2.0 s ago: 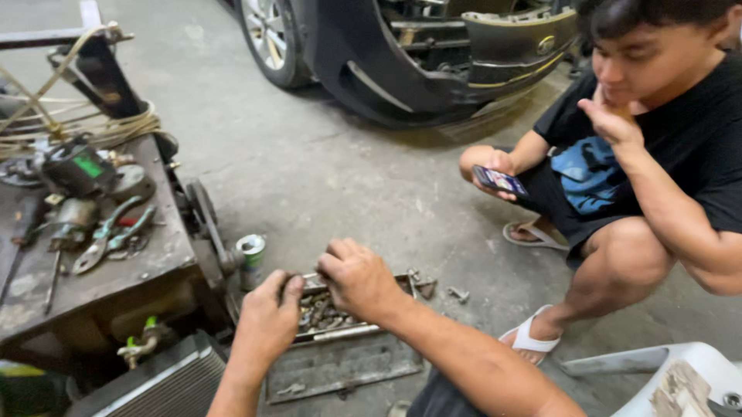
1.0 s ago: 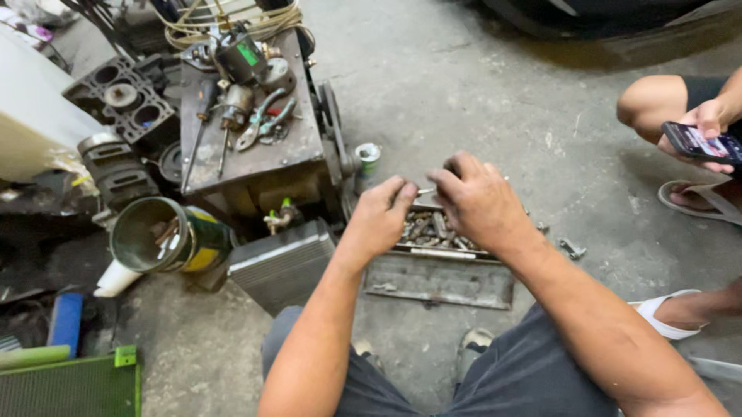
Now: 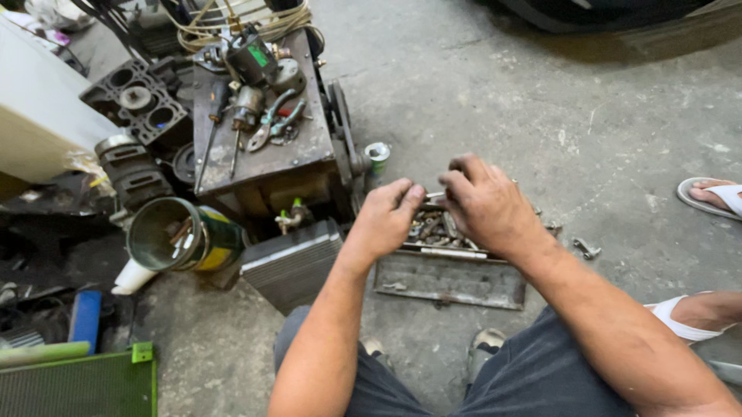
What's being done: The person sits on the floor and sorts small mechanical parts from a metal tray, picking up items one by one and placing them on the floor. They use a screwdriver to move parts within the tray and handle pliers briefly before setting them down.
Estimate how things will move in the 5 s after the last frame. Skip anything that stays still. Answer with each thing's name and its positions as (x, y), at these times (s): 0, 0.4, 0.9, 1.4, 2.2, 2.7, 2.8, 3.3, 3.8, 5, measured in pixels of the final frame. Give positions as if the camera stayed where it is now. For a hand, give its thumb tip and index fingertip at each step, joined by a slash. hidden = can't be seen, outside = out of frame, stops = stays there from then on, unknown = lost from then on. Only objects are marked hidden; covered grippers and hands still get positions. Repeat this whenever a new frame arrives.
small brass fitting: hidden hidden hidden hidden (418, 201) (408, 188) (414, 189) (447, 188) stops
small red-handled screwdriver: (441, 195) (438, 192) (441, 190) (441, 186) (466, 177) (499, 182) (482, 193) (480, 183) (489, 185) (503, 197)
left hand: (421, 188)/(411, 200) (417, 186)/(407, 198) (422, 183)/(411, 194) (420, 180)/(411, 190) (419, 173)/(424, 197) (397, 157)/(412, 195) (402, 160)/(418, 197) (472, 203)/(438, 192) (470, 203)/(444, 186) (456, 203)/(448, 189)
right hand: (447, 200)/(447, 180) (444, 202)/(443, 183) (449, 196)/(448, 182) (446, 195)/(445, 175) (462, 191)/(447, 171) (469, 170)/(476, 159) (453, 186)/(459, 173) (450, 194)/(449, 180) (458, 196)/(458, 185) (475, 203)/(463, 205)

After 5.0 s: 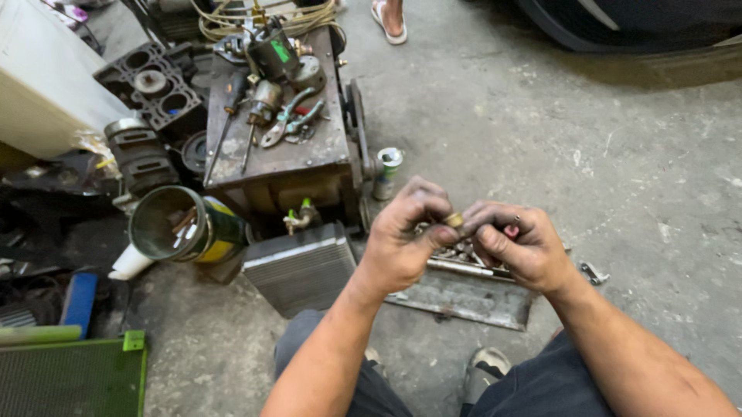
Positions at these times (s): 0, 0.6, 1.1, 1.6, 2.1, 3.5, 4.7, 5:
small brass fitting: (453, 220) (427, 195) (418, 191) (428, 197) (434, 198) (436, 191) (497, 196) (482, 197)
small red-handled screwdriver: (511, 229) (457, 234) (457, 227) (456, 230) (468, 247) (476, 222) (527, 205) (514, 210)
left hand: (459, 235)/(451, 218) (420, 202)/(421, 189) (405, 194)/(416, 186) (420, 200)/(426, 192) (437, 202)/(427, 197) (441, 195)/(428, 190) (496, 218)/(496, 179) (481, 220)/(479, 184)
right hand: (479, 233)/(466, 234) (461, 248)/(448, 225) (463, 239)/(448, 216) (459, 240)/(446, 218) (462, 233)/(439, 236) (464, 228)/(469, 207) (500, 209)/(500, 194) (487, 212)/(482, 199)

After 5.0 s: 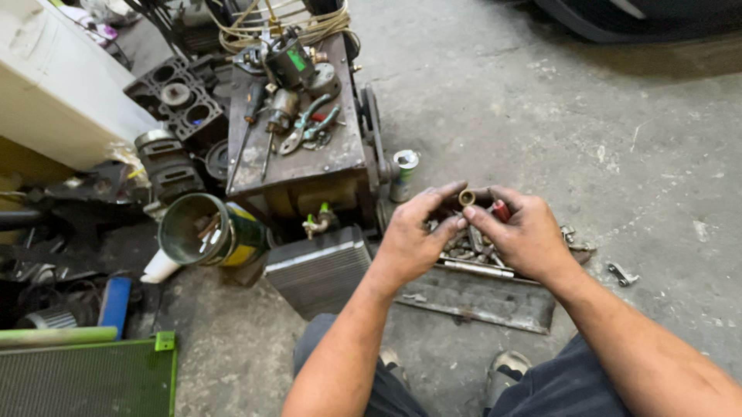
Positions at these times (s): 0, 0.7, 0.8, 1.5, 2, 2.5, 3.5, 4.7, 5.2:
small brass fitting: (466, 198) (422, 180) (390, 166) (337, 136) (359, 146) (381, 157) (410, 168) (408, 185) hidden
small red-handled screwdriver: (500, 210) (497, 206) (474, 179) hidden hidden (519, 189) (485, 211) (462, 224) (487, 187)
teal-handled pliers: (307, 125) (307, 125) (307, 125) (304, 110) (417, 72) (480, 179) (439, 209) (425, 223) (391, 198)
left hand: (464, 221)/(460, 185) (426, 192)/(420, 167) (400, 174)/(392, 150) (347, 138)/(335, 127) (337, 147)/(347, 152) (366, 154)/(383, 145) (392, 156)/(417, 165) (394, 171)/(414, 180) (399, 179)/(390, 172)
right hand: (472, 213)/(469, 200) (467, 206)/(459, 201) (446, 183)/(441, 178) (313, 96)/(318, 93) (450, 95)/(434, 95) (492, 205)/(464, 185) (450, 233)/(443, 226) (425, 239)/(422, 233) (486, 186)/(480, 197)

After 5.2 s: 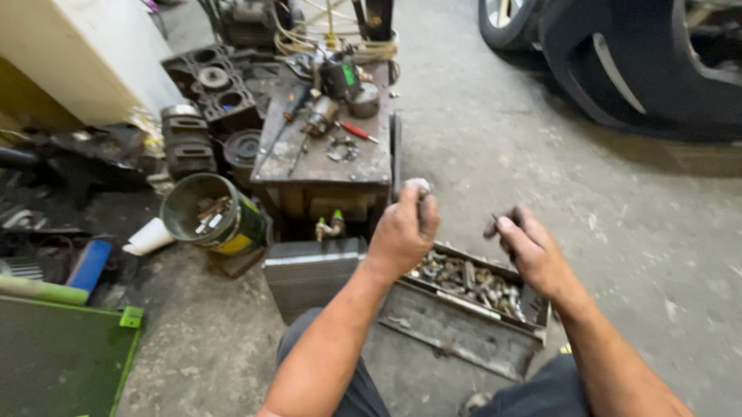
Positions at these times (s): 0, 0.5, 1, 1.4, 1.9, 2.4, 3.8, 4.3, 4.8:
small red-handled screwdriver: (501, 224) (503, 237) (489, 254) (482, 254) (473, 261) hidden (490, 269) (491, 266) (450, 254)
teal-handled pliers: (422, 214) hidden hidden hidden hidden hidden hidden hidden (407, 257)
left hand: (431, 199)/(424, 192) (483, 256)/(474, 244) (475, 264)/(464, 251) (472, 267)/(460, 256) (470, 273)/(459, 261) (468, 271)/(458, 257) (479, 290)/(474, 269) (483, 302)/(473, 268) (382, 199)/(401, 206)
right hand: (500, 222)/(492, 232) (510, 251)/(506, 231) (496, 270)/(495, 245) (499, 273)/(485, 246) (508, 282)/(477, 256) (499, 279)/(479, 250) (516, 298)/(498, 259) (505, 294)/(502, 260) (413, 272)/(431, 225)

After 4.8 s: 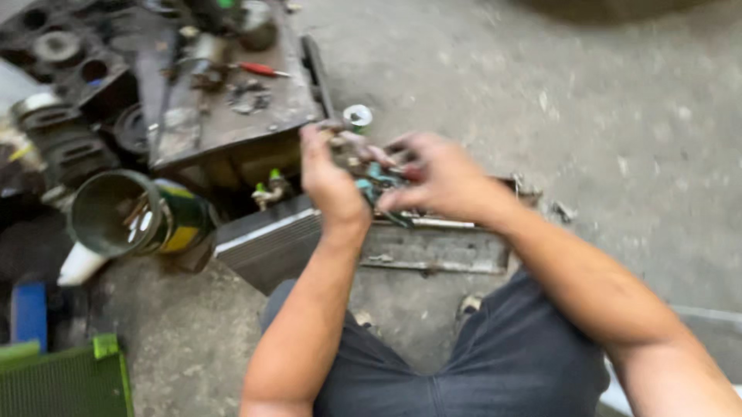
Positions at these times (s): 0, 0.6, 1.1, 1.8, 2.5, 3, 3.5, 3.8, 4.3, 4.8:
small brass fitting: (333, 134) (258, 106) (205, 86) stops
small red-handled screwdriver: (410, 173) (465, 131) (471, 126) (466, 136) (462, 136) (385, 102) (356, 96) (364, 108) (382, 115) (375, 114)
teal-handled pliers: (374, 185) (438, 162) (428, 161) (418, 235) (409, 308) stops
left hand: (318, 134)/(342, 135) (257, 96)/(256, 98) (351, 118)/(326, 112) (428, 189)/(413, 177) (450, 214)/(426, 200) (390, 111)/(380, 91) (363, 97)/(354, 100) (371, 110)/(360, 112) (384, 119)/(375, 119) (381, 116)/(371, 119)
right hand: (376, 205)/(382, 147) (450, 152)/(464, 143) (454, 146)/(471, 144) (446, 143)/(450, 142) (444, 140)/(453, 152) (407, 152)/(416, 159) (409, 172)/(403, 167) (402, 181)/(406, 183) (376, 176)/(371, 171) (387, 182)/(380, 175)

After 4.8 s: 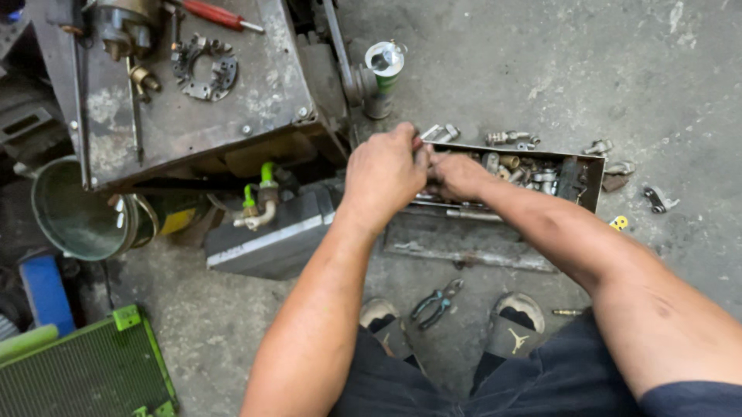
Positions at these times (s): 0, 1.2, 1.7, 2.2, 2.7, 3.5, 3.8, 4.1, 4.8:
right hand: (427, 193)/(418, 180) (417, 172)/(421, 174) (402, 182)/(391, 171) (406, 184)/(395, 175) (419, 185)/(415, 164) (434, 179)/(424, 163) (439, 187)/(428, 173) (422, 183)/(421, 170) (425, 185)/(429, 189)

